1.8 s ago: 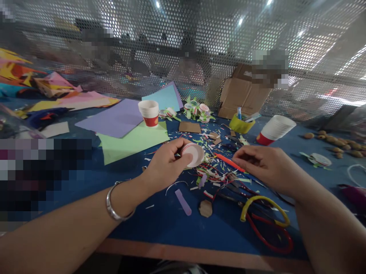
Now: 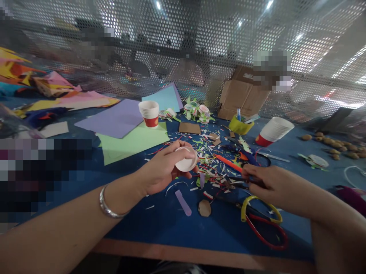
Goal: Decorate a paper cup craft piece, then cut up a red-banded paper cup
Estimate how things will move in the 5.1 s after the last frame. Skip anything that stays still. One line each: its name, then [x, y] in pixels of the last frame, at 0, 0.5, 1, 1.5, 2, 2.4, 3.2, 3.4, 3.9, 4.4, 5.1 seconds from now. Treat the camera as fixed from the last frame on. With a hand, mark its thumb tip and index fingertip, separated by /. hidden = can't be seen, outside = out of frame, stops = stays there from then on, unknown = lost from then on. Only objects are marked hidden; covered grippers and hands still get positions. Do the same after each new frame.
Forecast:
white paper cup base with red stripes: [186, 159] [190, 160] [196, 159] [199, 165] [200, 170] [201, 172] [198, 170] [198, 168] [202, 172] [201, 169] [204, 175]
small metal scissors: [242, 180] [244, 160] [239, 162] [228, 178] [225, 180] [225, 184] [223, 180] [222, 180] [225, 179] stops
left hand: [195, 154]/[192, 152] [194, 149]/[199, 147] [209, 172]/[201, 150] [211, 181]/[205, 156] [206, 184]/[208, 161] [203, 183]/[212, 163] [202, 179]/[205, 160] [202, 177]/[206, 158] [207, 184]/[214, 163] [209, 183]/[212, 160] [207, 187]/[217, 166]
right hand: [247, 182]/[246, 183] [247, 158]/[242, 164] [236, 163]/[238, 168] [222, 183]/[226, 189] [219, 184]/[228, 195] [220, 186]/[228, 197] [221, 184]/[230, 197] [218, 184]/[229, 197] [222, 182]/[226, 194] [224, 179]/[231, 193] [224, 182]/[234, 196]

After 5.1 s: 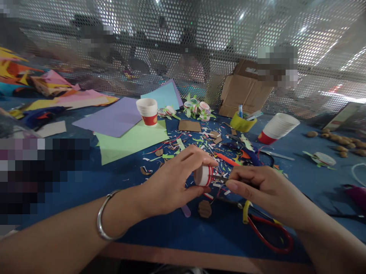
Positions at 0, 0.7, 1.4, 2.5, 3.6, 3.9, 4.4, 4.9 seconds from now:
white paper cup base with red stripes: [204, 175] [203, 174] hidden [202, 182] [202, 195] [203, 203] [203, 190] [196, 170]
small metal scissors: [228, 180] [227, 180] [224, 179] [231, 170] [218, 180] [226, 182] [234, 165] [230, 165]
left hand: [207, 188]/[217, 166] [205, 186]/[215, 165] [202, 176]/[211, 163] [220, 185]/[213, 183] [216, 190]/[210, 201] [224, 200]/[214, 207] [226, 192]/[213, 190] [205, 167]/[198, 172]
right hand: [224, 183]/[236, 197] [223, 184]/[233, 198] [219, 183]/[229, 196] [219, 179]/[226, 174] [211, 189]/[214, 195] [215, 203]/[222, 201] [221, 177]/[222, 182] [216, 168]/[218, 168]

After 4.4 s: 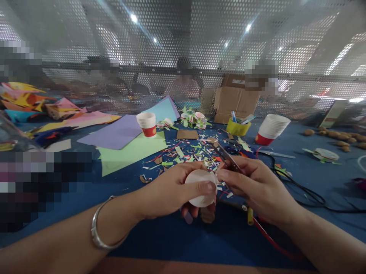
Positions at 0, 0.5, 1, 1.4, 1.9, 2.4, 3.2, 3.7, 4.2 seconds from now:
white paper cup base with red stripes: [201, 188] [193, 171] [201, 171] [200, 172] [202, 174] [201, 179] [199, 177] [194, 171] [190, 167]
small metal scissors: [228, 160] [226, 163] [214, 164] [218, 161] [216, 171] [217, 175] [218, 164] [218, 164] [212, 166]
left hand: [223, 186]/[211, 189] [202, 166]/[196, 173] [209, 164]/[210, 170] [210, 165]/[207, 172] [213, 173]/[210, 179] [214, 178]/[210, 184] [211, 172]/[210, 179] [206, 170]/[201, 172] [201, 169]/[196, 168]
right hand: [216, 172]/[220, 179] [212, 166]/[216, 167] [216, 169]/[219, 178] [218, 168]/[222, 176] [217, 176]/[223, 181] [218, 179]/[227, 187] [217, 165]/[235, 185] [217, 163]/[229, 180] [214, 171]/[230, 186]

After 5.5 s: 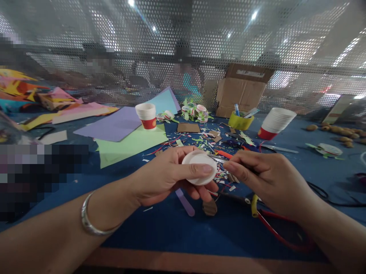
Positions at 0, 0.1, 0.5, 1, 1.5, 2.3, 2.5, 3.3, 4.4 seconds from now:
white paper cup base with red stripes: [199, 167] [197, 168] [195, 171] [203, 177] [201, 175] [201, 170] [201, 169] [208, 166] [207, 165]
small metal scissors: [221, 161] [222, 161] [226, 166] [229, 166] [222, 163] [230, 162] [227, 156] stops
left hand: [218, 168]/[211, 168] [216, 169]/[209, 171] [211, 175]/[203, 186] [219, 175]/[210, 172] [219, 175]/[212, 172] [218, 168]/[211, 168] [217, 169]/[210, 167] [220, 176]/[218, 159] [214, 165]/[209, 166]
right hand: [224, 164]/[238, 182] [226, 166]/[239, 183] [227, 168]/[237, 184] [226, 167]/[240, 187] [223, 166]/[232, 181] [230, 164]/[246, 183] [227, 157]/[237, 174] [217, 165]/[219, 165] [215, 169]/[217, 166]

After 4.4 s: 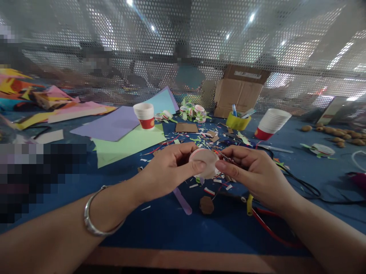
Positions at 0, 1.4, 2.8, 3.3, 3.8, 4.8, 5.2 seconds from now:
white paper cup base with red stripes: [204, 164] [190, 145] [192, 151] [194, 151] [188, 150] [194, 154] [194, 153]
small metal scissors: [225, 158] [215, 156] [213, 159] [214, 160] [212, 159] [218, 156] [217, 158]
left hand: [211, 164]/[206, 165] [196, 152]/[192, 143] [193, 159]/[197, 150] [195, 159]/[200, 151] [192, 156]/[194, 152] [206, 173]/[207, 140] [201, 168]/[209, 139]
right hand: [212, 168]/[214, 165] [214, 159]/[218, 166] [212, 162]/[227, 179] [213, 163]/[229, 180] [212, 164]/[226, 178] [216, 161]/[228, 174] [215, 162]/[230, 176]

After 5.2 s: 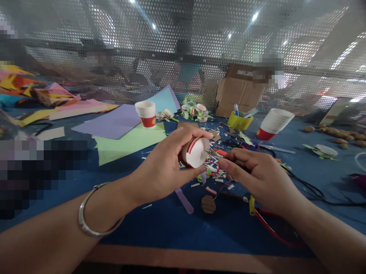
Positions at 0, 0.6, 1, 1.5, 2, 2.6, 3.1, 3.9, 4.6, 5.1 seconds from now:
white paper cup base with red stripes: [196, 152] [197, 155] [196, 161] [196, 162] [197, 165] [191, 161] [194, 152] [202, 172] [206, 193] [200, 161]
small metal scissors: [219, 157] [219, 156] [218, 158] [217, 161] [218, 161] [215, 167] [227, 157] [220, 165] [233, 170] [217, 157]
left hand: [204, 167]/[211, 138] [200, 170]/[214, 137] [201, 174]/[218, 141] [202, 177]/[220, 144] [199, 177]/[220, 147] [201, 183]/[215, 148] [205, 173]/[211, 137] [218, 174]/[215, 165] [229, 191]/[214, 182] [208, 155]/[196, 154]
right hand: [217, 161]/[232, 176] [218, 161]/[234, 175] [218, 162]/[234, 178] [217, 164]/[234, 180] [217, 164]/[235, 180] [215, 169]/[226, 186] [226, 156]/[233, 173] [209, 174]/[209, 179] [221, 187]/[230, 195] [217, 164]/[221, 166]

